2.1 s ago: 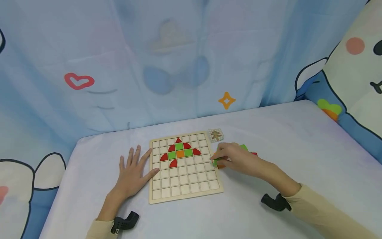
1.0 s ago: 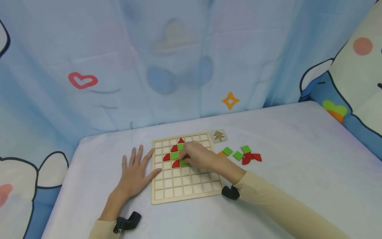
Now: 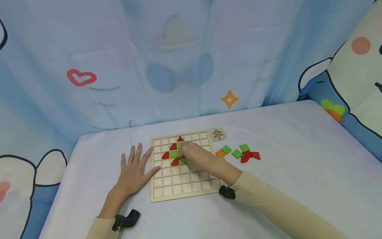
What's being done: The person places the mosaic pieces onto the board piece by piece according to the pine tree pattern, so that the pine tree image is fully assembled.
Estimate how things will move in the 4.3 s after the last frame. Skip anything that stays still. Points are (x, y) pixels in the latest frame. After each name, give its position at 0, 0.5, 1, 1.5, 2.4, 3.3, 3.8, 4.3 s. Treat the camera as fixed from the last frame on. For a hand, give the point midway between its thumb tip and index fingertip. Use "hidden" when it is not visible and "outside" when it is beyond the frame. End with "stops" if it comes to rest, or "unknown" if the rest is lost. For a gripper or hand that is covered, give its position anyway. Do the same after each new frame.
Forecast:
red quarter-circle mosaic tile: (256, 155) (256, 155) (256, 155) (256, 155) (256, 153) (256, 153) (257, 152) (234, 150)
right hand: (191, 159) (192, 159) (193, 159) (197, 162) (263, 154) (264, 154) (262, 153) (239, 154)

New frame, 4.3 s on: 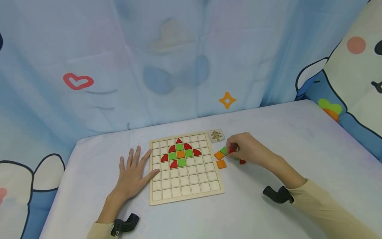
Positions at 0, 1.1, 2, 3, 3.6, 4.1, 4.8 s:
red quarter-circle mosaic tile: (232, 151) (192, 161) stops
right hand: (238, 155) (200, 159) (198, 159) (220, 148) (237, 149) (250, 149) (256, 156)

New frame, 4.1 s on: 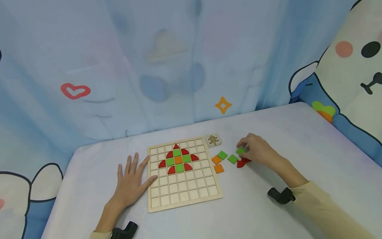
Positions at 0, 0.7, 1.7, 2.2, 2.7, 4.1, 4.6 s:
red quarter-circle mosaic tile: (245, 160) (243, 159) (243, 156) (242, 157) (242, 157) (164, 180) (163, 181)
right hand: (247, 152) (253, 159) (251, 158) (250, 158) (250, 158) (172, 177) (172, 177)

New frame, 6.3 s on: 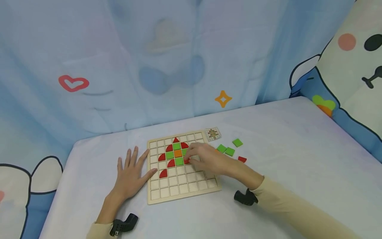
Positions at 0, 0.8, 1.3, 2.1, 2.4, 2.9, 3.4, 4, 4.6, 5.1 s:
green square mosaic tile: (238, 143) (238, 140) (239, 140) (238, 140) (234, 139) (186, 154) (172, 171) stops
right hand: (198, 160) (242, 141) (246, 141) (246, 141) (242, 139) (197, 153) (180, 168) (180, 169) (180, 170) (183, 170)

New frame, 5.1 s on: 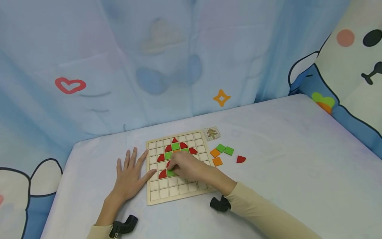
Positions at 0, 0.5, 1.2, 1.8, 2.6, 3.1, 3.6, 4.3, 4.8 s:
orange square mosaic tile: (217, 161) (217, 162) (218, 162) (218, 162) (218, 162) (199, 161) (181, 169) stops
right hand: (182, 170) (199, 166) (225, 164) (225, 162) (226, 163) (207, 161) (189, 166) stops

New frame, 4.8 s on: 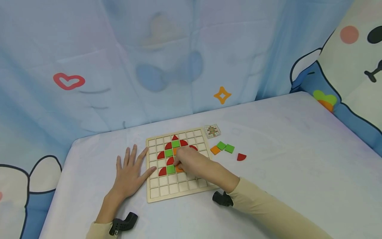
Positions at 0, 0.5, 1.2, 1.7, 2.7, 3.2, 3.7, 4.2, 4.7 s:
green square mosaic tile: (229, 149) (229, 149) (229, 149) (229, 148) (231, 148) (208, 153) (189, 165) stops
right hand: (187, 165) (188, 166) (223, 149) (236, 148) (238, 149) (216, 154) (198, 163) stops

